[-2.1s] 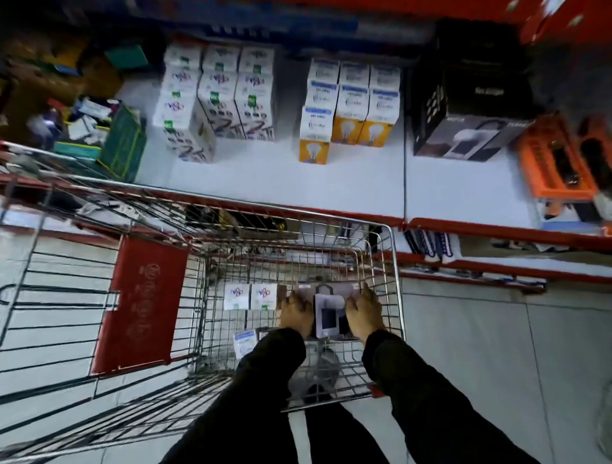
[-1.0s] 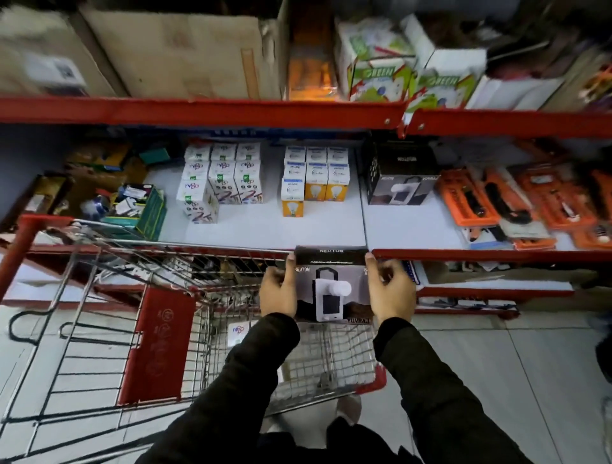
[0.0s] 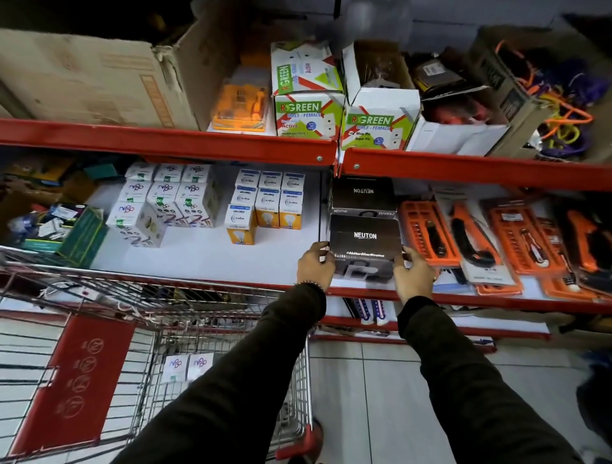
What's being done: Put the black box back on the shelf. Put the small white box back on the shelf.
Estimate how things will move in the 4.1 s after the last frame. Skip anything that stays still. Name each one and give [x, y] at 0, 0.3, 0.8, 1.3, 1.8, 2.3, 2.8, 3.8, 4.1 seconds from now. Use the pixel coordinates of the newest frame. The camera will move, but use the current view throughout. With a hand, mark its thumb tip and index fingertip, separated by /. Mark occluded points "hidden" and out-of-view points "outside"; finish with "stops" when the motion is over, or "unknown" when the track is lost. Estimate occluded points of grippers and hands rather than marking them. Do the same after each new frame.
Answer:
small white box with green label: [175, 368] [175, 368] [175, 368] [175, 368] [175, 365] [146, 327] [145, 239] [154, 227] [154, 227]
small white box with green label: [200, 366] [200, 366] [200, 366] [200, 366] [195, 360] [176, 325] [176, 239] [185, 231] [185, 231]
left hand: [329, 254]/[328, 245] [310, 263]/[307, 246] [206, 330]/[209, 315] [166, 382]/[180, 347] [165, 378]/[175, 349] [139, 345]/[144, 302] [131, 250]/[143, 218] [142, 269]/[151, 243] [160, 354]/[167, 328]
right hand: [400, 257]/[404, 247] [365, 261]/[372, 244] [241, 335]/[246, 314] [196, 379]/[196, 348] [197, 372]/[198, 341] [158, 346]/[174, 303] [168, 259]/[170, 221] [175, 268]/[177, 245] [180, 354]/[186, 325]

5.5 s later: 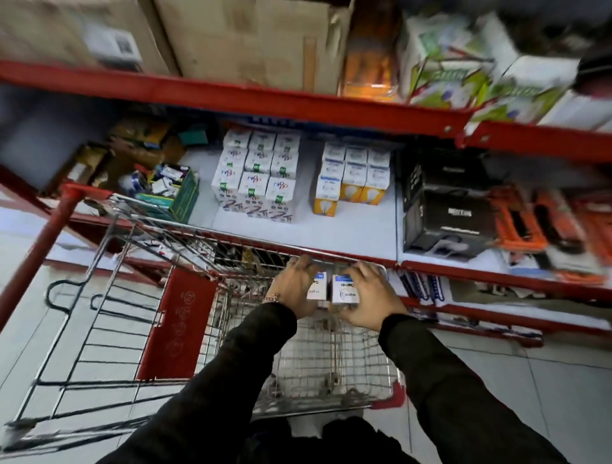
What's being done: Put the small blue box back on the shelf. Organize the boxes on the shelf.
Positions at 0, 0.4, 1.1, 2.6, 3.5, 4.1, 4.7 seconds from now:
small blue, white and yellow bulb box: [317, 287] [360, 219] [360, 198] [351, 196] stops
small blue, white and yellow bulb box: [344, 290] [385, 224] [377, 204] [375, 199] stops
left hand: [318, 294]/[321, 271] [354, 230]/[362, 201] [350, 204]/[355, 182] [333, 199]/[341, 217] [257, 203]/[245, 183] [265, 188]/[265, 207] [367, 220]/[360, 226]
right hand: [339, 308]/[345, 275] [382, 241]/[386, 209] [376, 212]/[387, 186] [369, 207]/[366, 218] [280, 191]/[283, 195] [300, 195]/[305, 201] [426, 260]/[421, 257]

